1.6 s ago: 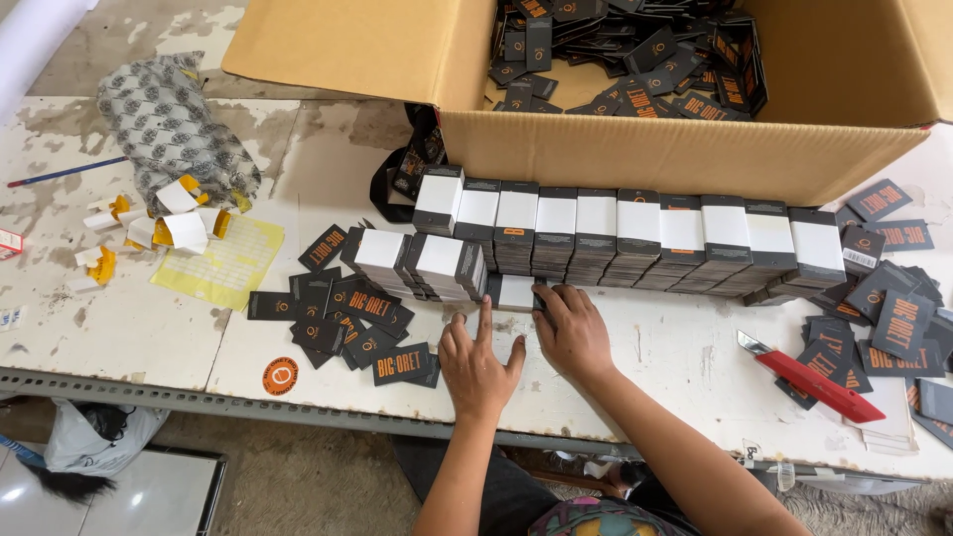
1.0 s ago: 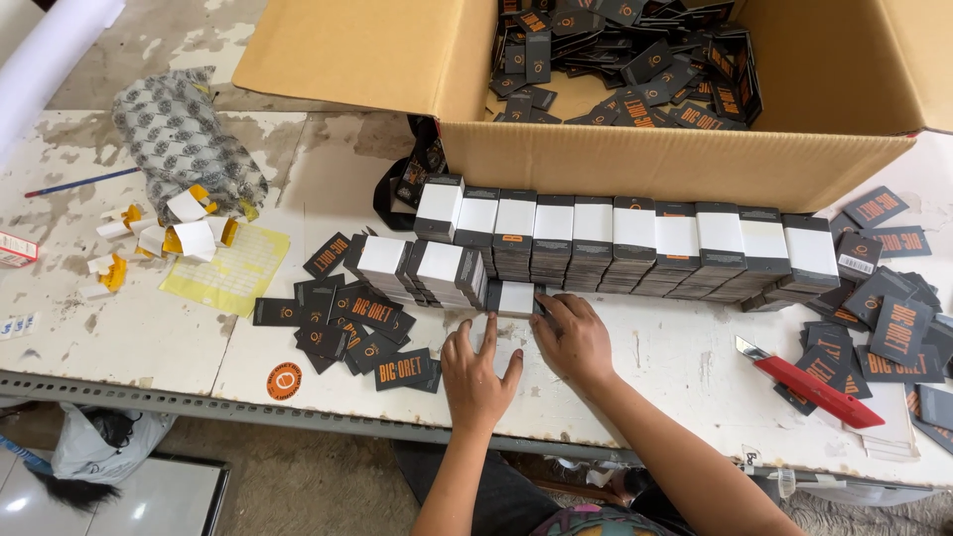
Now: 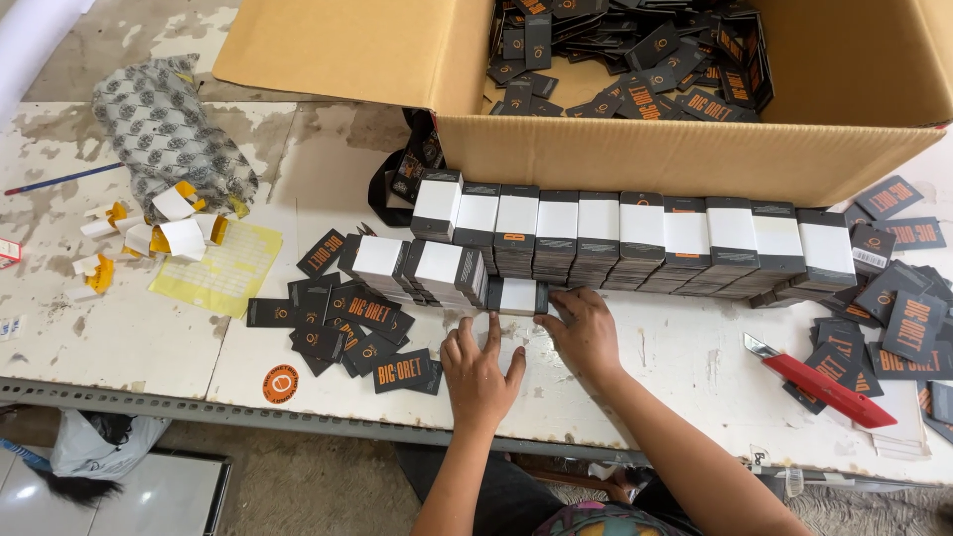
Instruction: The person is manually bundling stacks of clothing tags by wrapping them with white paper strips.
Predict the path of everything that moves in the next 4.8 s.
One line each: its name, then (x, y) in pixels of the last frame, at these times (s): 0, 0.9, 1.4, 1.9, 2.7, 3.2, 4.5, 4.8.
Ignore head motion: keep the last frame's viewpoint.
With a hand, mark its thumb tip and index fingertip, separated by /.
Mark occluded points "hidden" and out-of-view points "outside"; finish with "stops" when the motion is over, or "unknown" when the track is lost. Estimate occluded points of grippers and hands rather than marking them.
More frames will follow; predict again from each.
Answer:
bundle of black clothing tags with white paper band: (518, 296) (518, 296) (520, 298) (524, 317) (644, 408) (638, 403) (638, 406) (636, 414)
left hand: (521, 349)/(495, 317) (522, 350)/(496, 316) (514, 352)/(482, 316) (520, 366)/(503, 335) (602, 374)/(600, 341) (605, 377)/(621, 346) (609, 388)/(618, 371) (605, 395)/(618, 378)
right hand: (538, 320)/(552, 299) (540, 316)/(553, 297) (536, 313)/(557, 292) (542, 338)/(557, 310) (646, 450)/(686, 377) (630, 420)/(659, 377) (674, 391)/(657, 360) (674, 398)/(649, 367)

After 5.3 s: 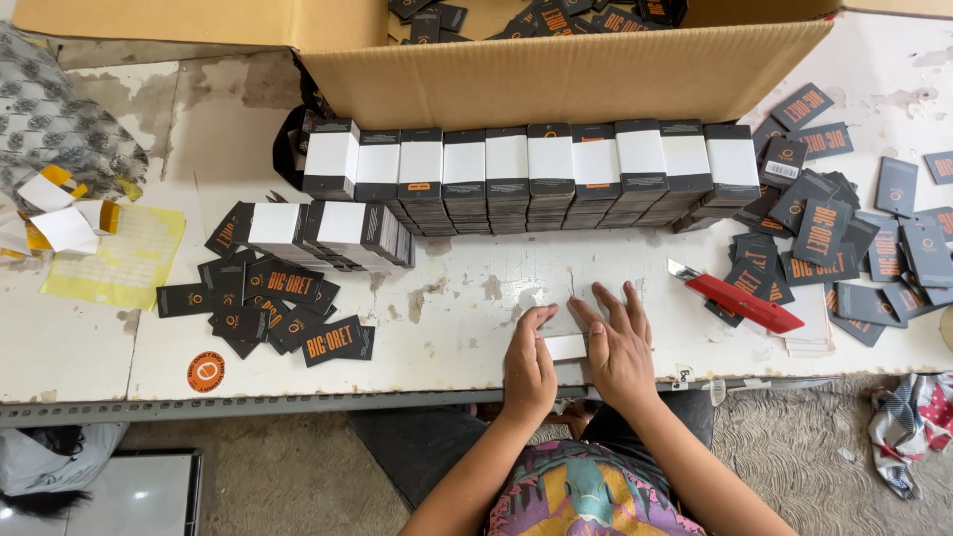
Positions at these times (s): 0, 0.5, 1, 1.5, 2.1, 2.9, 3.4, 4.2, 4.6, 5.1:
bundle of black clothing tags with white paper band: (564, 347) (565, 343) (565, 345) (565, 347) (565, 348) (585, 352) (587, 353) (530, 323) (430, 254) (436, 252)
left hand: (533, 331)/(548, 308) (533, 329)/(544, 304) (534, 330)/(548, 304) (550, 362)/(526, 310) (554, 362)/(540, 335) (583, 370)/(562, 319) (594, 365)/(591, 333) (505, 344)/(491, 319) (429, 319)/(420, 298) (462, 315)/(429, 282)
right hand: (597, 327)/(571, 301) (597, 322)/(571, 295) (596, 325)/(570, 298) (580, 375)/(590, 301) (580, 359)/(583, 328) (571, 375)/(590, 308) (581, 393)/(580, 311) (538, 344)/(544, 308) (448, 280)/(449, 264) (459, 269)/(471, 255)

